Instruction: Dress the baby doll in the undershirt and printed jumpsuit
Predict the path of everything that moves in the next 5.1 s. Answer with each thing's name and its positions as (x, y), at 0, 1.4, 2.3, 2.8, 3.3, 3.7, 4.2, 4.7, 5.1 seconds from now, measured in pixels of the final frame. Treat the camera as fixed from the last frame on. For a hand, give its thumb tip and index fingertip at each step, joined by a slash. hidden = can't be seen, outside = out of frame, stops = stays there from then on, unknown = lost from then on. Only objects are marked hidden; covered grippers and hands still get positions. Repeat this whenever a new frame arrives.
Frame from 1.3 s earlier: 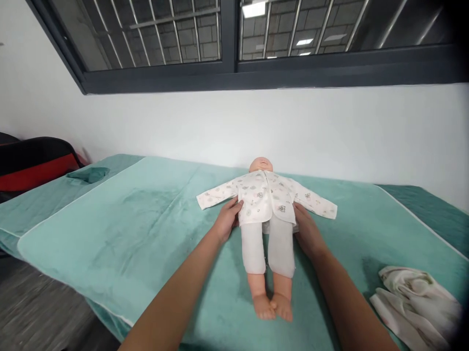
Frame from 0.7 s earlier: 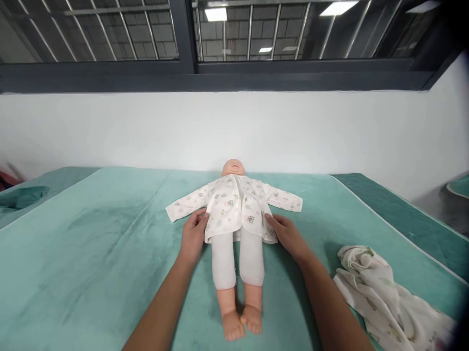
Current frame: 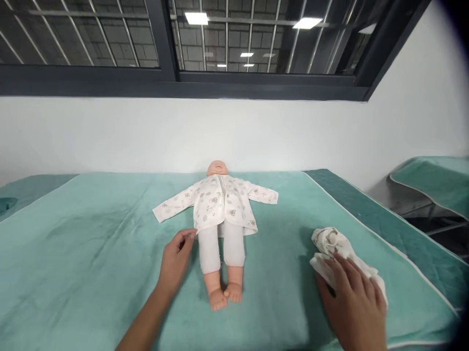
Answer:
printed baby pants: (341, 258) (211, 245) (254, 343) hidden hidden hidden outside outside outside
right hand: (321, 272)/(323, 258) (240, 252)/(227, 241) (233, 201)/(218, 199) (263, 195)/(228, 220) (229, 230)/(211, 243) (209, 270)/(201, 267) (204, 276)/(195, 269) (216, 290)/(202, 278) (237, 266)/(224, 262)

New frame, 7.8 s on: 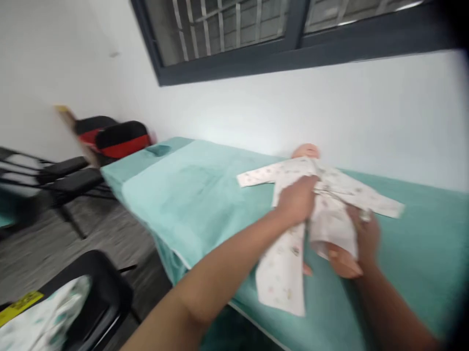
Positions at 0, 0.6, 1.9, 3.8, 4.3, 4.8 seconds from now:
baby doll: (321, 200) (311, 205) stops
printed baby pants: (304, 239) (293, 233) (306, 227) (304, 276) (300, 264) (303, 271)
left hand: (320, 195)/(326, 186) (316, 188)/(309, 191) (309, 191)/(311, 191) (275, 255)/(278, 252) (270, 236)/(274, 241) (288, 300)/(282, 245)

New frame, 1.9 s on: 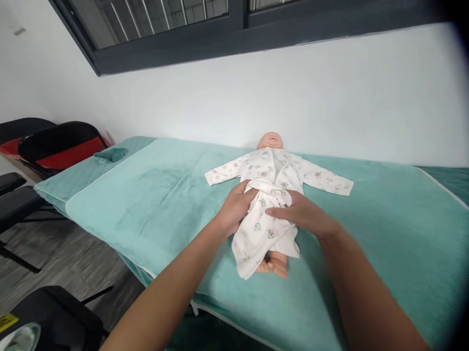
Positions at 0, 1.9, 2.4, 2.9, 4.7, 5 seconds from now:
printed baby pants: (264, 226) (266, 279) (264, 264) (267, 271) (263, 262) (265, 257)
left hand: (263, 189)/(267, 188) (234, 264)/(241, 257) (230, 243)/(238, 246) (247, 314)/(243, 250) (252, 285)/(240, 227) (243, 257)/(240, 226)

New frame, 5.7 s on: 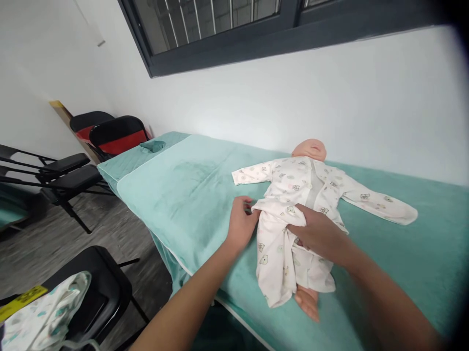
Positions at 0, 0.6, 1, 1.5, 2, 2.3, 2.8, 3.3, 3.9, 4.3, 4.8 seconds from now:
printed long-sleeved baby shirt: (304, 182) (304, 182) (305, 180) (308, 178) (345, 194) (355, 198) (359, 186) stops
printed baby pants: (286, 246) (282, 238) (295, 244) (293, 244) (293, 244) (293, 244) (294, 243) (295, 236) (290, 222) (289, 229) (290, 231)
left hand: (257, 208)/(253, 203) (256, 202)/(255, 208) (296, 196)/(293, 188) (289, 195)/(293, 194) (238, 185)/(233, 185) (244, 188)/(244, 186) (263, 206)/(265, 207) (270, 203)/(267, 204) (273, 177)/(274, 182) (273, 195)/(274, 193) (271, 198)/(270, 196)
right hand: (293, 225)/(290, 226) (286, 222)/(294, 225) (317, 226)/(311, 231) (308, 205)/(323, 206) (394, 204)/(392, 213) (392, 216)/(396, 223) (337, 233)/(337, 233) (336, 206)/(339, 210) (332, 190)/(336, 193) (328, 207)/(333, 197) (328, 200)/(332, 194)

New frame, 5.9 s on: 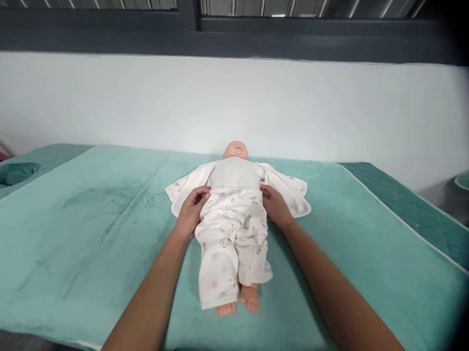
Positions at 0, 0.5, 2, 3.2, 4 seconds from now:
printed baby pants: (233, 237) (234, 239) (235, 223) stops
left hand: (211, 195)/(210, 193) (214, 197)/(212, 197) (216, 163)/(210, 169) (214, 198)/(214, 186) unknown
right hand: (256, 196)/(255, 187) (261, 195)/(259, 188) (248, 164)/(252, 167) (255, 188)/(262, 198) (257, 179)/(247, 182)

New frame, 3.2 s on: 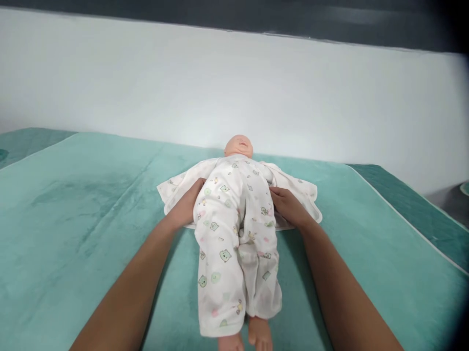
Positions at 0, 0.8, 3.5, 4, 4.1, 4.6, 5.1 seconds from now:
printed baby pants: (237, 234) (239, 234) (240, 227) (247, 230) (248, 230) (242, 230) (248, 235)
right hand: (263, 192)/(270, 203) (266, 182)/(253, 185) unknown

